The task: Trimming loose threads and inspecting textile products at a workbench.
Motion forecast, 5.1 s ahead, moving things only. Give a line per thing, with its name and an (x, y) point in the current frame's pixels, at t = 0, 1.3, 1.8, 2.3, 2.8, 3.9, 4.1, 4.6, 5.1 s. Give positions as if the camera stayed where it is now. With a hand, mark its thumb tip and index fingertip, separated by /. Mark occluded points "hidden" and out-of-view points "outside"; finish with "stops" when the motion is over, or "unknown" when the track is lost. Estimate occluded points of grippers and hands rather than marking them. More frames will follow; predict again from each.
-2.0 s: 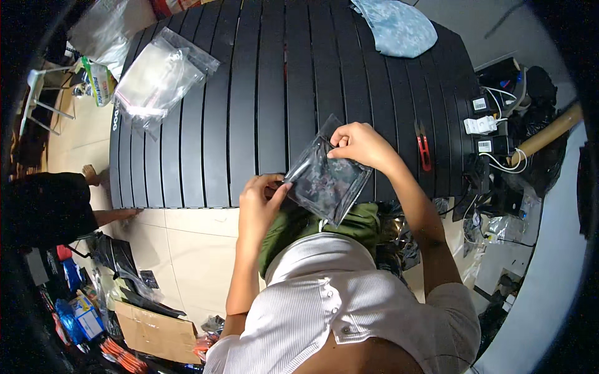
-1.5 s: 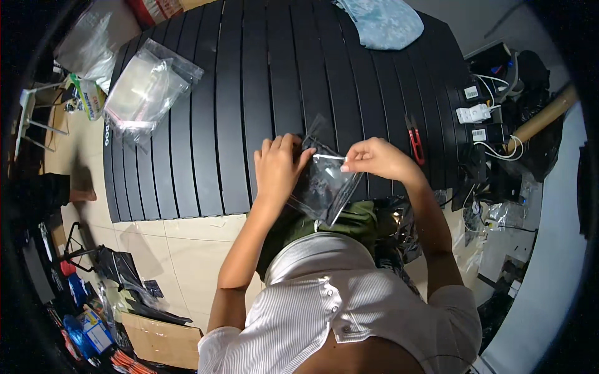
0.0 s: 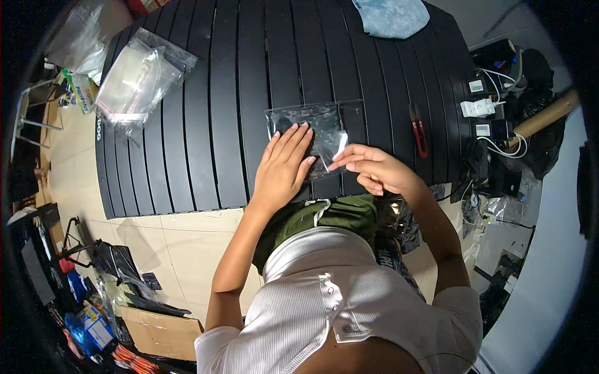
camouflage POLICE fabric in clear bag: (309, 138) (315, 163) (313, 162) (313, 157) (312, 159) (309, 161) (308, 161) (303, 157) (295, 161)
left hand: (311, 159)/(309, 131) (292, 118)/(281, 123) (286, 108)/(285, 111) (279, 110)/(281, 111) (276, 127)/(276, 125) (269, 138)/(273, 136) (268, 136)/(271, 134) (278, 127)/(265, 122) (271, 128)/(271, 129)
right hand: (351, 166)/(337, 162) (353, 125)/(357, 116) (354, 120)/(353, 121) (357, 123)/(354, 121) (356, 136)/(354, 131) (353, 158)/(349, 150) (354, 161)/(348, 152) (356, 164)/(342, 154) (339, 158)/(343, 139)

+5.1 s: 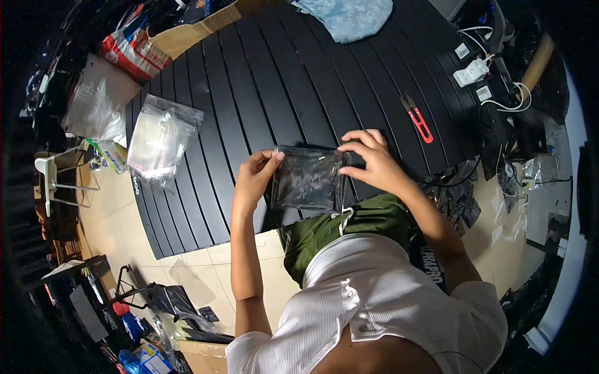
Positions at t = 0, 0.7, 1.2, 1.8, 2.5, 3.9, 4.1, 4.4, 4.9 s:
camouflage POLICE fabric in clear bag: (308, 180) (316, 160) (316, 160) (316, 160) (313, 163) (413, 201) hidden hidden hidden
left hand: (280, 156)/(281, 156) (241, 174)/(243, 156) (308, 157)/(303, 133) (308, 158)/(303, 133) (283, 154)/(277, 160) (419, 132)/(426, 135) (392, 117)/(399, 118) (418, 128)/(419, 118) (309, 104)/(302, 86)
right hand: (348, 167)/(347, 149) (381, 141)/(374, 129) (321, 163)/(328, 130) (322, 164)/(327, 131) (367, 147)/(363, 135) (436, 217)/(437, 218) (441, 207)/(439, 208) (523, 184)/(530, 186) (346, 56)/(344, 53)

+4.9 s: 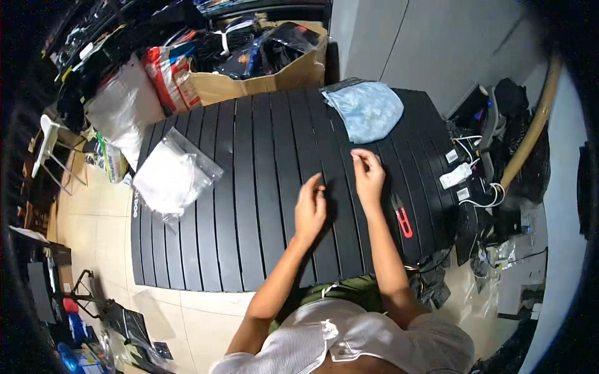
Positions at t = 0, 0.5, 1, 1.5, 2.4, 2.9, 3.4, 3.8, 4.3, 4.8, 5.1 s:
light blue arm sleeve with dark cuffs: (368, 110) (366, 105) (375, 94) (388, 77) (343, 222) (341, 229) (321, 276) (320, 276) (313, 244) (313, 217) (317, 216)
red thread snips: (402, 218) (402, 218) (402, 218) (402, 218) (402, 218) (402, 218) (402, 218) (402, 218) (404, 217) (406, 217) (430, 199)
left hand: (318, 191)/(316, 175) (325, 195)/(329, 187) (327, 193)/(332, 186) (328, 194)/(333, 189) (244, 222)/(240, 210) (306, 184)/(299, 181) (219, 261)/(220, 260) (235, 264)/(229, 257) (210, 245)/(197, 225) (242, 255)/(239, 242) (247, 252)/(244, 240)
right hand: (357, 156)/(356, 153) (373, 101)/(374, 105) (393, 71)/(397, 75) (412, 38)/(409, 47) (375, 203)/(375, 191) (377, 247)/(388, 249) (412, 254)/(413, 243) (408, 245)/(407, 236) (433, 175)/(433, 162) (401, 220)/(411, 211) (428, 195)/(429, 198)

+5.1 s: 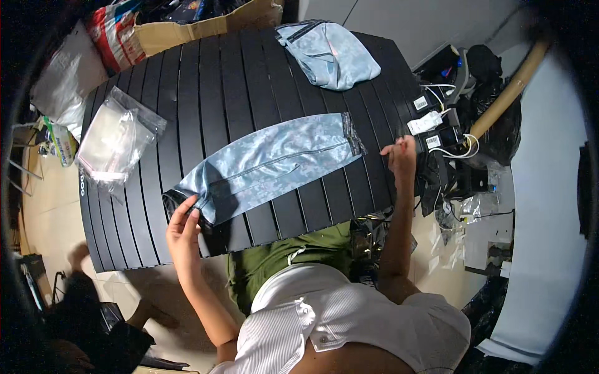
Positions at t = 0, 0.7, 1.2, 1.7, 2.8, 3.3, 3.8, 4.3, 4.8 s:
light blue arm sleeve with dark cuffs: (271, 162) (296, 187) (285, 192) stops
red thread snips: (398, 143) hidden hidden (307, 209) (297, 223) (291, 218) (305, 224) (298, 218) (297, 220)
left hand: (196, 212)/(192, 198) (220, 205)/(207, 181) (246, 220)/(221, 180) (251, 218)/(229, 180) (268, 231)/(220, 198) (264, 226)/(229, 194) (268, 225)/(255, 201) (273, 228)/(252, 198) (272, 227)/(239, 194)
right hand: (395, 139)/(396, 142) (408, 125)/(414, 126) (323, 170)/(326, 172) (278, 214)/(296, 208) (282, 230)/(294, 218) (278, 227)/(290, 218) (293, 233)/(302, 224) (288, 230)/(297, 220) (287, 230)/(299, 224)

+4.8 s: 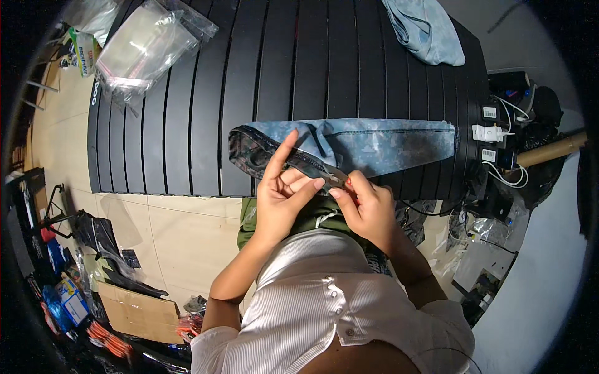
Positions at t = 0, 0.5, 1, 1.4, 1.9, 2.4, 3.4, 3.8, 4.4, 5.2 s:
red thread snips: (346, 182) (347, 182) (348, 183) (347, 180) (348, 181) (353, 188) (349, 194) stops
left hand: (322, 184)/(291, 132) (316, 185)/(285, 133) (319, 186)/(284, 132) (314, 186)/(275, 128) (319, 190)/(285, 131) (313, 176)/(304, 144) (313, 185)/(301, 147) (315, 187)/(299, 144) (311, 189)/(287, 139) (311, 195)/(285, 141)
right hand: (335, 191)/(349, 188) (335, 191)/(350, 189) (338, 191)/(351, 190) (338, 190)/(349, 188) (339, 188)/(351, 188) (341, 193)/(355, 190) (336, 204)/(352, 198) (341, 201)/(353, 195) (333, 200)/(353, 192) (334, 201)/(350, 193)

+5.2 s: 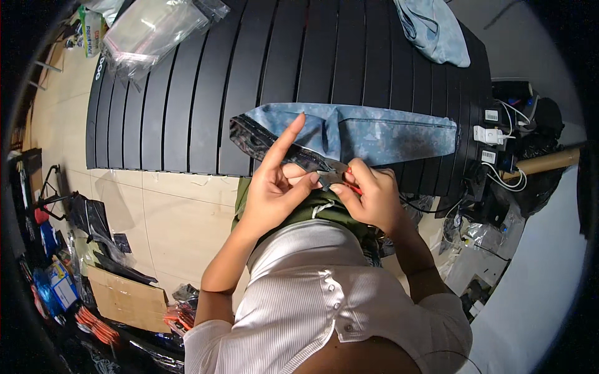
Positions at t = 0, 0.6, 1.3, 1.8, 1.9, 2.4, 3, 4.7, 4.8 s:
left hand: (312, 176)/(290, 120) (314, 173)/(277, 112) (318, 179)/(286, 115) (319, 170)/(309, 124) (319, 169)/(313, 137) (318, 169)/(291, 118) (324, 171)/(283, 111) stops

